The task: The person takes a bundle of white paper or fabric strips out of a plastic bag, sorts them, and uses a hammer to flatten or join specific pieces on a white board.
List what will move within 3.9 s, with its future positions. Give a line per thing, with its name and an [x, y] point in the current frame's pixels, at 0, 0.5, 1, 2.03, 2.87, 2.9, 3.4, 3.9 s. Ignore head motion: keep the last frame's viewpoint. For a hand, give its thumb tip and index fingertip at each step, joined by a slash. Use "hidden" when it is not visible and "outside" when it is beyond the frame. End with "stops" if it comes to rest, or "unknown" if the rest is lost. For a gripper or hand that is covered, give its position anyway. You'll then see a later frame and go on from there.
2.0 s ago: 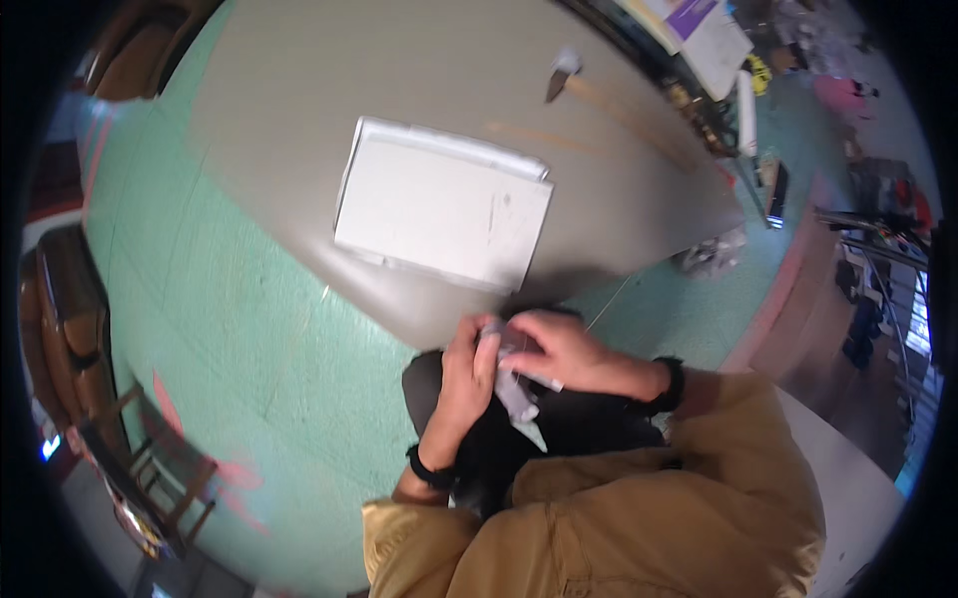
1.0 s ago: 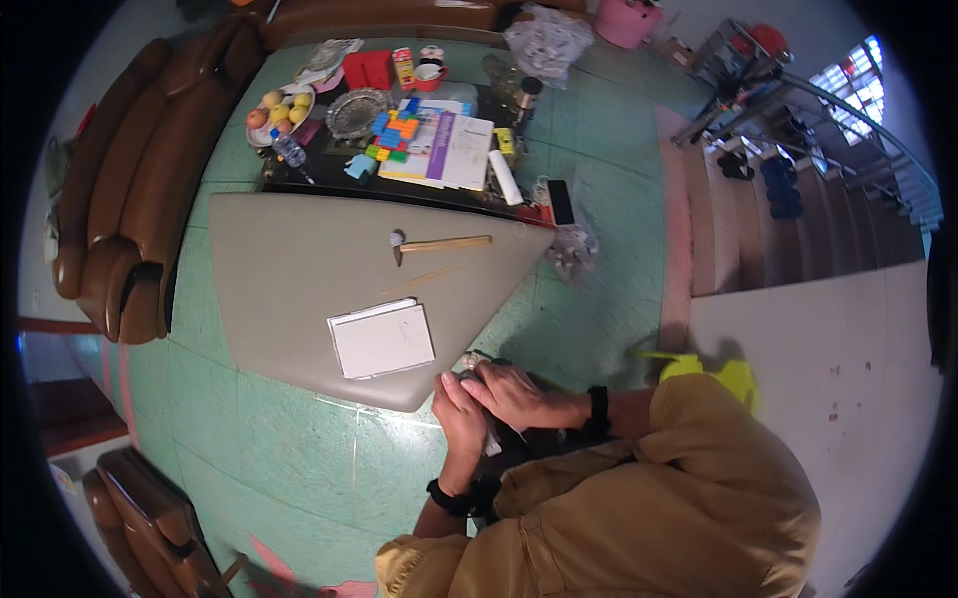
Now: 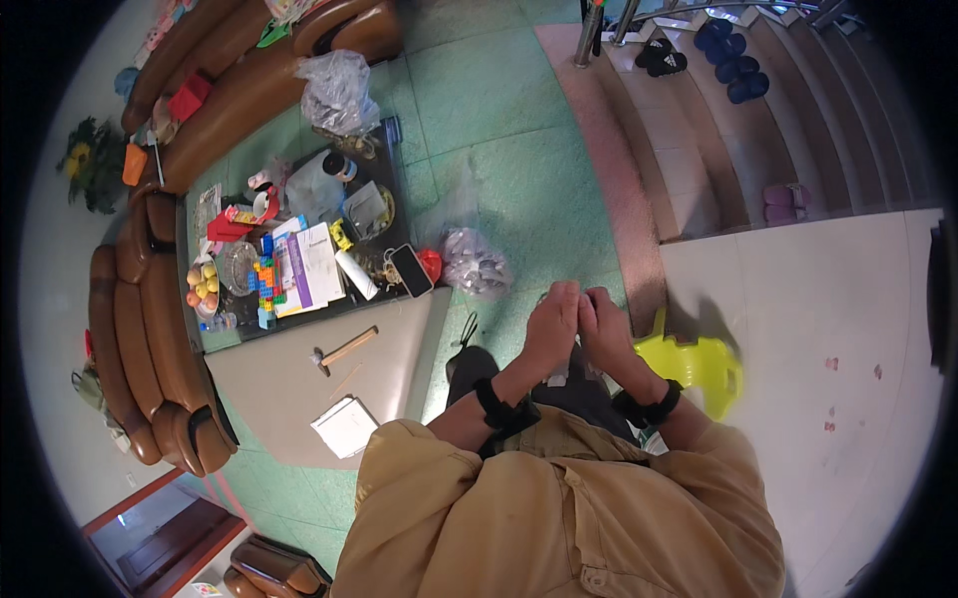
small bunch of grey-white fabric strips: [576, 341] [603, 181] [521, 45] outside [354, 24] [352, 27] [350, 52] [338, 74]
large clear plastic bag of strips: [338, 93] [338, 93] [338, 93] [338, 93] [325, 87] [322, 87] [300, 78] [313, 88]
left hand: [572, 287]/[569, 297] [579, 135]/[588, 154] [484, 13]/[517, 32] outside [332, 96]/[336, 98] [324, 100]/[330, 100] [281, 111]/[295, 106] [272, 106]/[285, 108]
right hand: [583, 299]/[587, 295] [604, 155]/[611, 163] [520, 15]/[529, 35] outside [339, 27]/[351, 32] [336, 29]/[348, 34] [332, 64]/[352, 55] [318, 88]/[325, 92]

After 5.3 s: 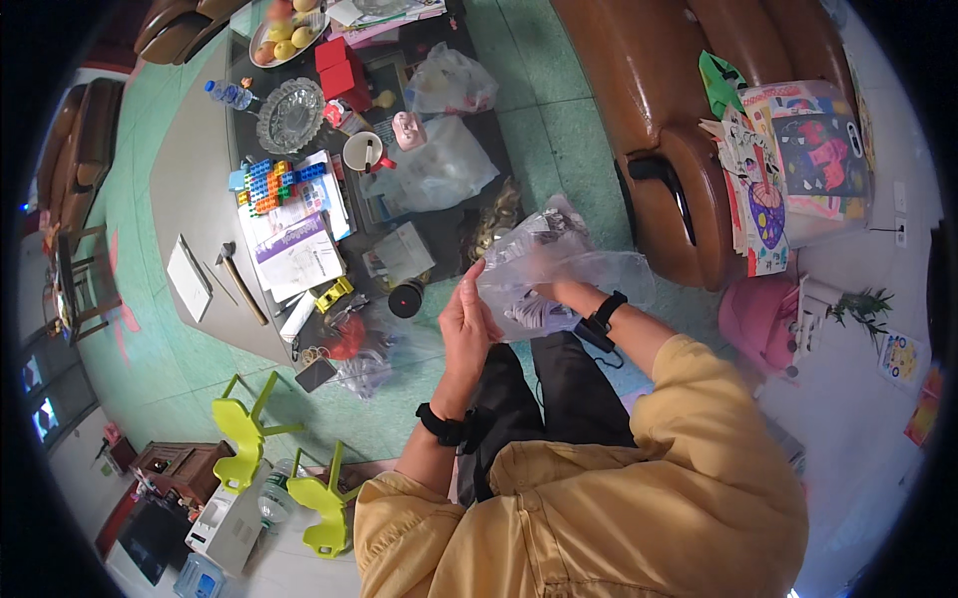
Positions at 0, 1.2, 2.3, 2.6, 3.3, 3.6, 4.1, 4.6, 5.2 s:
thick bundle of grey-white fabric strips: hidden [506, 306] [574, 351] [562, 391] [534, 395] [523, 379] [582, 366] [567, 381] [536, 398]
left hand: [466, 283]/[483, 266] [439, 286]/[463, 270] [556, 408]/[534, 295] [537, 390]/[549, 326] [493, 387]/[523, 325] [485, 319]/[530, 320] [557, 289]/[597, 308] [524, 308]/[581, 330] [519, 337]/[568, 360]
right hand: [535, 273]/[535, 269] [520, 313]/[503, 300] [600, 377]/[595, 330] [618, 402]/[612, 375] [672, 368]/[674, 369] [685, 446]/[690, 448] [711, 360]/[703, 345] [619, 401]/[625, 360] [604, 393]/[609, 384]

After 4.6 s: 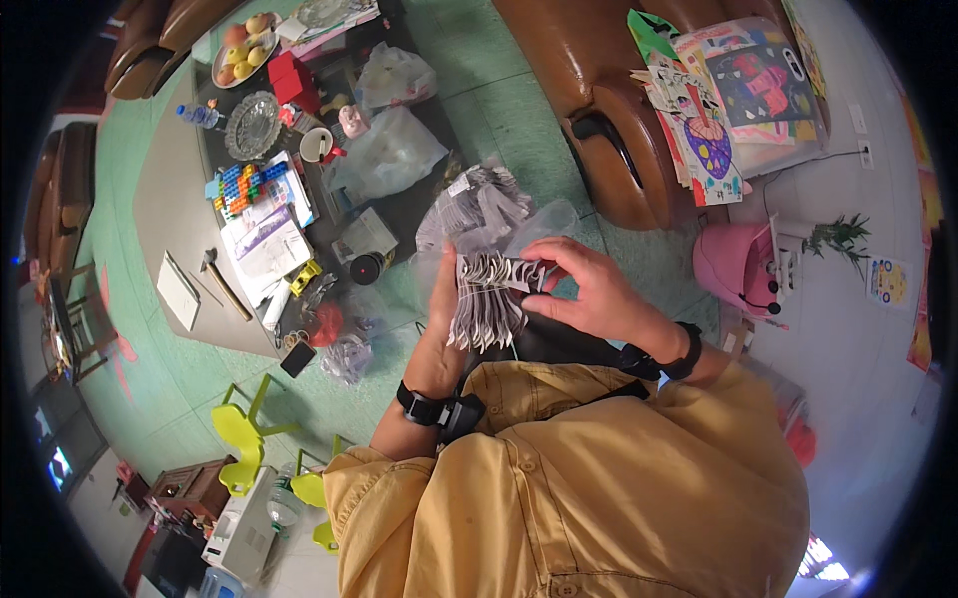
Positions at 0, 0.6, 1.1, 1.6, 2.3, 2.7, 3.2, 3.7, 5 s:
thick bundle of grey-white fabric strips: [489, 296] [462, 314] [446, 334] [446, 334] [462, 313] [470, 286] [477, 284] [474, 286] [451, 265]
left hand: [449, 242]/[505, 255] [449, 269]/[496, 284] [501, 325]/[474, 278] [495, 324]/[475, 283] [463, 292]/[479, 273] [490, 301]/[414, 250] [485, 297]/[428, 255] [493, 304]/[431, 256] [458, 278]/[417, 243]
right hand: [535, 302]/[527, 258] [513, 291]/[508, 276] [479, 334]/[472, 321] [465, 334]/[461, 325] [481, 314]/[486, 284] [492, 282]/[507, 252] [508, 284]/[514, 258] [523, 290]/[521, 279] [534, 309]/[528, 303]

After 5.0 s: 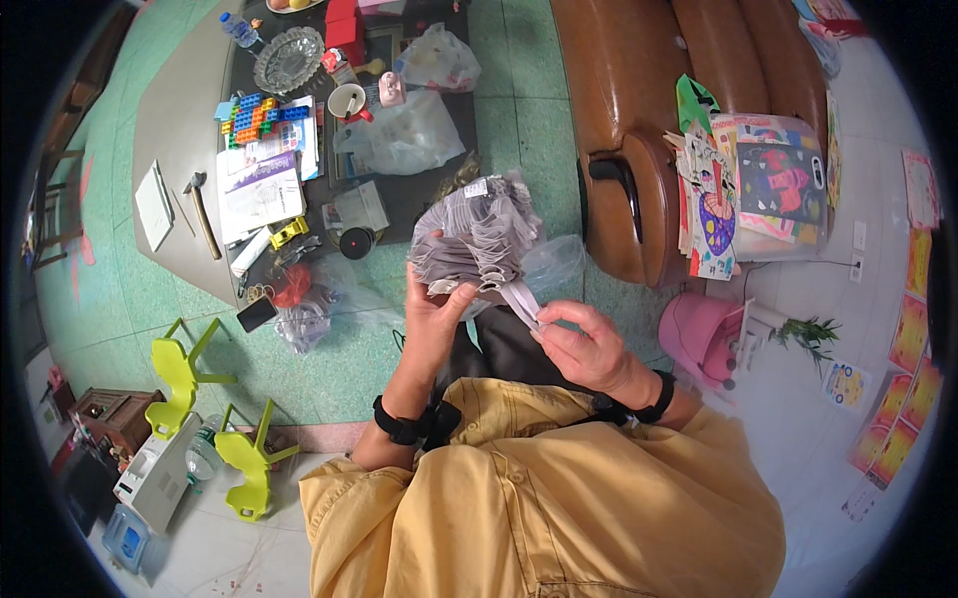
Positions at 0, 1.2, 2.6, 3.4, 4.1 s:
thick bundle of grey-white fabric strips: [472, 269] [502, 313] [304, 498] [194, 456] [157, 433]
left hand: [474, 284]/[438, 235] [497, 315]/[478, 278] [326, 504]/[303, 483] [211, 465]/[196, 447] [163, 453]/[150, 427]
right hand: [542, 334]/[543, 328] [531, 317]/[534, 298] [314, 507]/[311, 509] [186, 455]/[183, 449] [150, 414]/[153, 415]

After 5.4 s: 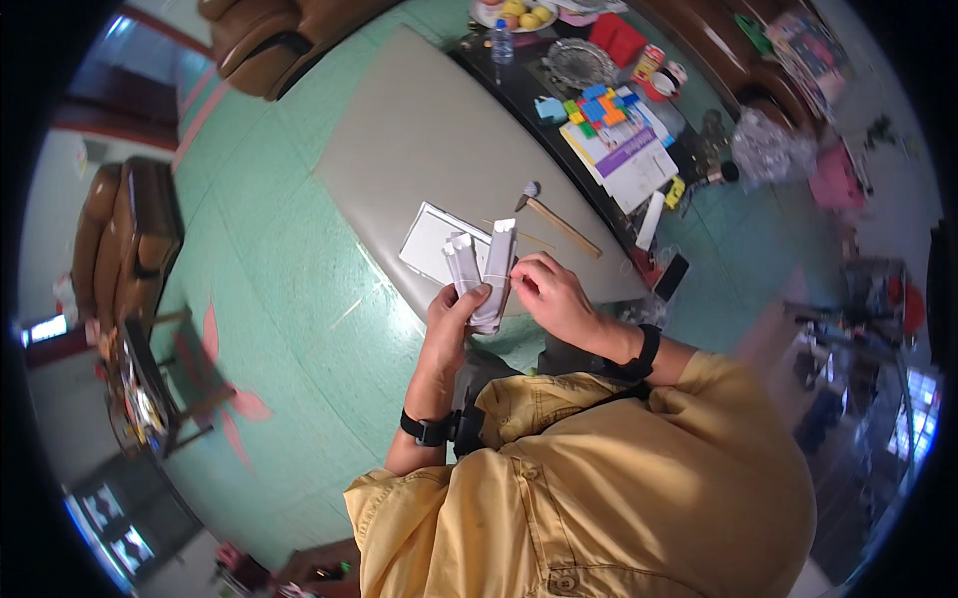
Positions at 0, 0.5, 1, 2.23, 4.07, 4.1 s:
thick bundle of grey-white fabric strips: [482, 277] [455, 310] [444, 351] [365, 336] [481, 336] [482, 336]
thin pale rubber band: [501, 278] [481, 307] hidden hidden [563, 272] [563, 272]
left hand: [481, 288]/[485, 286] [440, 312]/[455, 313] [430, 346]/[441, 348] [354, 339]/[364, 331] [485, 354]/[467, 330] [485, 352]/[466, 327]
right hand: [516, 283]/[519, 275] [499, 313]/[499, 314] [561, 398]/[561, 403] [737, 397]/[743, 399] [514, 333]/[509, 333] [514, 334]/[509, 334]

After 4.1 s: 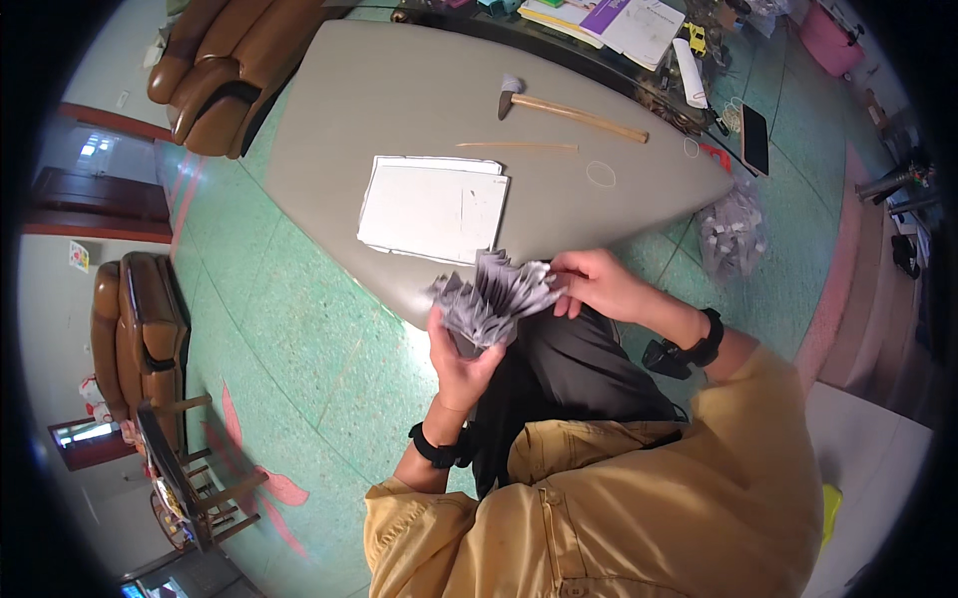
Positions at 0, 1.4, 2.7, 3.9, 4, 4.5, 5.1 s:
thick bundle of grey-white fabric strips: [491, 302] [540, 370] [473, 289] [543, 323] [560, 345] [586, 393] [526, 319]
thin pale rubber band: hidden [539, 359] [566, 197] [542, 201] stops
left hand: [507, 333]/[455, 294] [520, 369]/[524, 330] [444, 299]/[446, 290] [522, 368]/[519, 336] [532, 387]/[535, 360] [538, 407]/[550, 405] [504, 304]/[521, 304]
right hand: [550, 281]/[543, 285] [560, 348]/[554, 346] [571, 199]/[567, 199] [527, 246]/[514, 265] [523, 298]/[509, 310] [560, 383]/[545, 395] [517, 307]/[520, 307]

